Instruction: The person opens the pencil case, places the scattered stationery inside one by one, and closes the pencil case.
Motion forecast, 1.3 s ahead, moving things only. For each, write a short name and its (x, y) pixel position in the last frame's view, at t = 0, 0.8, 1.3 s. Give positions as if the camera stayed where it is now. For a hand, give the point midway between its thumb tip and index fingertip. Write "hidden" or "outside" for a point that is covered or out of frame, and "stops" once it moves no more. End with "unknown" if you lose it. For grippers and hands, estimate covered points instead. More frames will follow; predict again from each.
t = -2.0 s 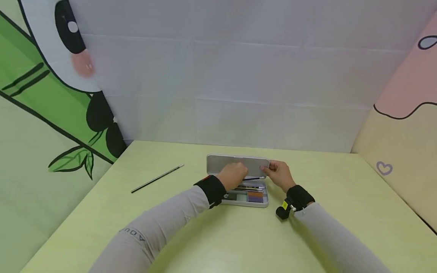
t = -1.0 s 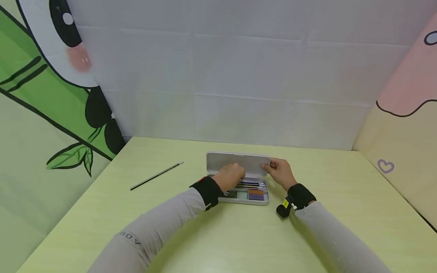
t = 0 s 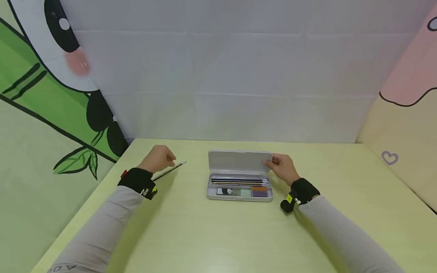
left hand: (170, 162) (163, 169) unknown

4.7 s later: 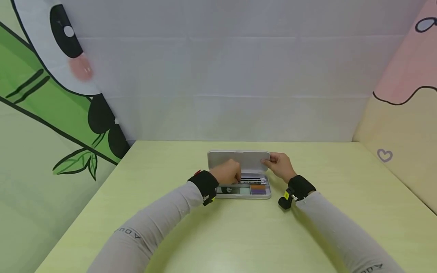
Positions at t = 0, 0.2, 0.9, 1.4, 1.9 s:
left hand: (233, 182) (231, 185) (217, 162) (202, 161) unknown
right hand: (256, 160) (255, 163) (253, 169) (254, 168) unknown

